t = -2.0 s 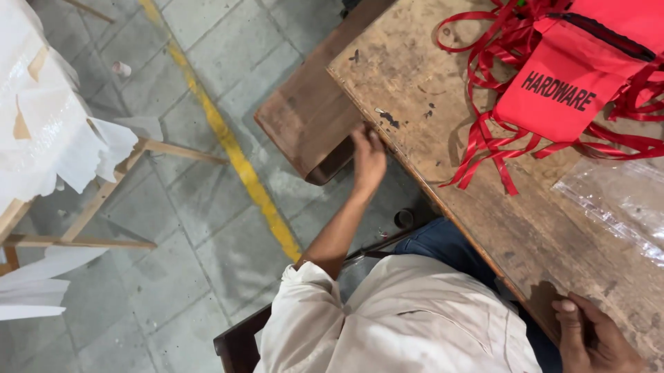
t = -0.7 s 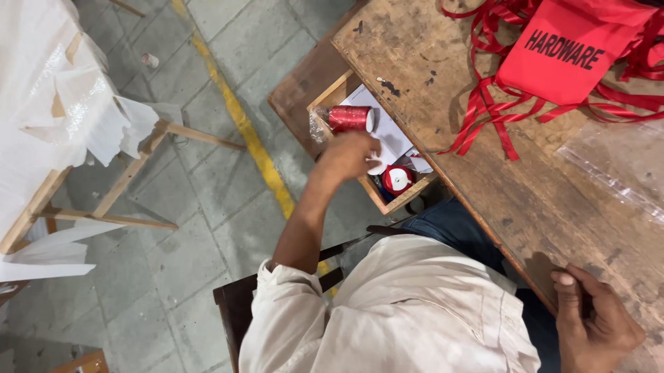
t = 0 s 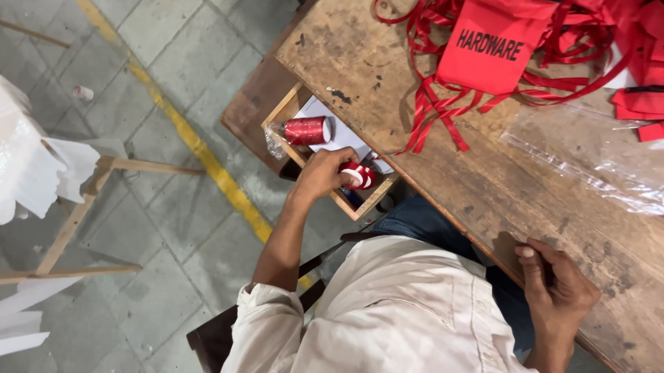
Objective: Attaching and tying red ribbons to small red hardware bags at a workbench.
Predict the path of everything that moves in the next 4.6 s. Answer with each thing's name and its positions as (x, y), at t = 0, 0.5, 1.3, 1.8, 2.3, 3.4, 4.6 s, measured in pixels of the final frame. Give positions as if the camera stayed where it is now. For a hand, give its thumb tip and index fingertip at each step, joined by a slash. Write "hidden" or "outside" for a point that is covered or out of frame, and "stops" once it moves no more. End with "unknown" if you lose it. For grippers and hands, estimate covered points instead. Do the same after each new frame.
red ribbon spool with white core: (356, 176) (360, 171) (532, 292) (500, 226) (477, 179) (357, 187) hidden
red ribbon strand: hidden hidden hidden hidden (506, 247) (461, 243) (599, 264)
left hand: (355, 183)/(354, 161) (365, 179)/(361, 158) (478, 302)/(541, 222) unknown
right hand: (526, 247)/(531, 245) (531, 246)/(535, 246) (565, 324)/(562, 277) (581, 324)/(583, 318) (586, 336)/(590, 330) (537, 282)/(539, 293) (609, 274)/(606, 269)

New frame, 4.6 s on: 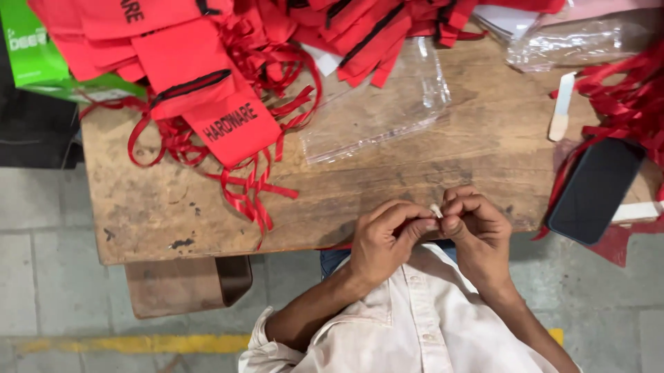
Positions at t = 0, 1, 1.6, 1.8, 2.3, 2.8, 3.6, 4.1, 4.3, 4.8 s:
red ribbon strand: (440, 216) (402, 203) (404, 205) (404, 205) (409, 211) (412, 210) (409, 215) (421, 221) (421, 219) (420, 226)
left hand: (435, 227)/(427, 207) (400, 207)/(396, 204) (402, 209)/(397, 205) (403, 210)/(399, 205) (407, 216)/(403, 208) (411, 214)/(407, 206) (414, 216)/(412, 210) (429, 222)/(425, 217) (427, 223)/(422, 217) (429, 231)/(427, 221)
right hand: (451, 219)/(450, 213) (544, 281)/(538, 279) outside outside outside outside outside (452, 4)/outside outside (394, 24)/(388, 17)

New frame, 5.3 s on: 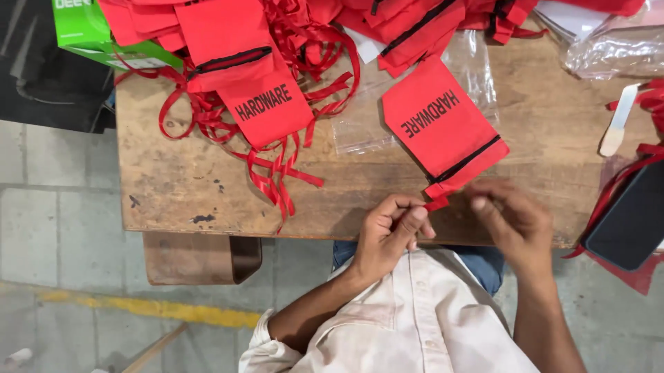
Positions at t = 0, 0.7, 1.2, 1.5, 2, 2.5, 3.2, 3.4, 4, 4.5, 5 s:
red ribbon strand: (431, 206) (463, 235) (445, 219) (444, 223) (435, 237) (500, 271) (472, 250) (480, 255) (473, 241) (461, 227) (459, 225)
red zippered HARDWARE pouch: (443, 124) (442, 132) (454, 148) (452, 149) stops
left hand: (417, 212)/(424, 208) (425, 210)/(443, 195) (438, 218)/(431, 197) (440, 216)/(446, 208) (438, 219)/(445, 204) (438, 215)/(444, 202) (446, 218)/(449, 205) (447, 220)/(451, 204) (450, 216)/(454, 205) stops
right hand: (470, 203)/(468, 189) (493, 219)/(479, 218) (475, 186)/(462, 188) (479, 186)/(462, 188) (492, 198)/(476, 196) (514, 256)/(497, 250) (486, 242)/(468, 239) (488, 240)/(470, 235) (476, 231)/(482, 217) (464, 229)/(476, 213) (461, 228)/(477, 212)

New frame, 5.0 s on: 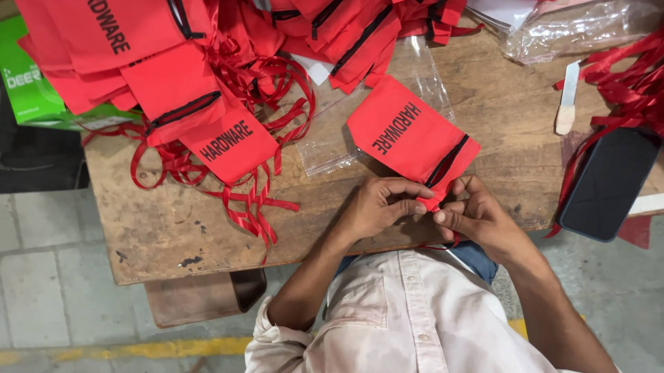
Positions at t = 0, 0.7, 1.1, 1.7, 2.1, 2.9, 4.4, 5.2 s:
right hand: (439, 213)/(453, 194) (438, 210)/(448, 181) (449, 222)/(457, 199) (454, 214)/(449, 209) (463, 211)/(456, 205) (460, 207)/(461, 205) (454, 211)/(460, 192) (452, 211)/(458, 191)

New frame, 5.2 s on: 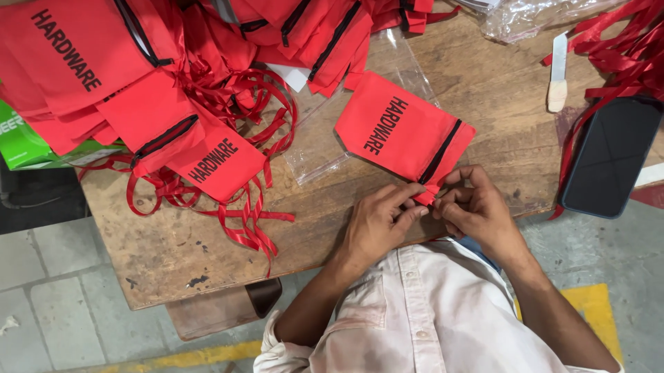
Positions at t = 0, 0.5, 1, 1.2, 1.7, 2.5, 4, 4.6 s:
red ribbon strand: (436, 207) (429, 205) (429, 204) (428, 203) (408, 193) (403, 189) (362, 205) (346, 206)
red zippered HARDWARE pouch: (405, 132) (405, 131) (406, 132) (405, 132) (402, 132) (400, 128) (373, 140) (367, 140)
left hand: (424, 211)/(422, 187) (411, 206)/(414, 185) (410, 200)/(414, 186) (409, 197)/(411, 186) (399, 191)/(396, 188) (408, 210)/(395, 193) (358, 214)/(353, 205) (334, 209)/(345, 210)
right hand: (443, 203)/(448, 183) (433, 201)/(442, 179) (433, 199)/(441, 177) (432, 198)/(439, 176) (418, 204)/(420, 181) (408, 192)/(409, 178) (365, 177)/(366, 175) (368, 191)/(363, 190)

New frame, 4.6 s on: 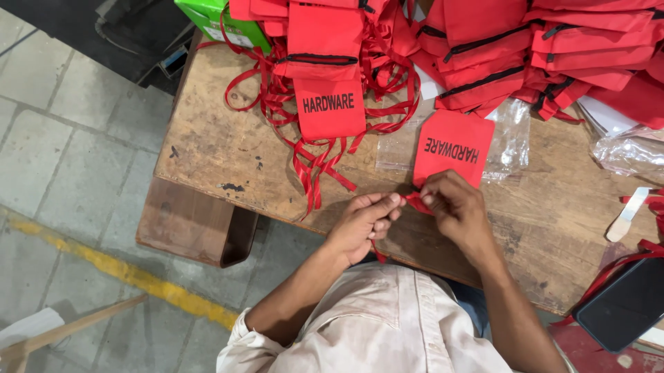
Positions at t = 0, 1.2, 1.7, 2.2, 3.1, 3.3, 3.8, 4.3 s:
red ribbon strand: (405, 201) (429, 176) (431, 178) (426, 183) (449, 172) (454, 175) (446, 169) hidden
red zippered HARDWARE pouch: (452, 155) (440, 213) (447, 235) (419, 218) (446, 208) (442, 209) (446, 193) hidden
left hand: (393, 199)/(400, 205) (425, 186)/(427, 169) (426, 191)/(437, 169) (417, 186)/(425, 182) (427, 181)/(428, 171) (417, 189)/(440, 167) (421, 183)/(420, 169) (506, 185)/(520, 178)
right hand: (430, 198)/(427, 194) (437, 177)/(432, 163) (437, 168)/(423, 171) (430, 187)/(429, 160) (480, 169)/(482, 164) (484, 175)/(480, 170) (481, 168)/(476, 163) (443, 183)/(444, 175)

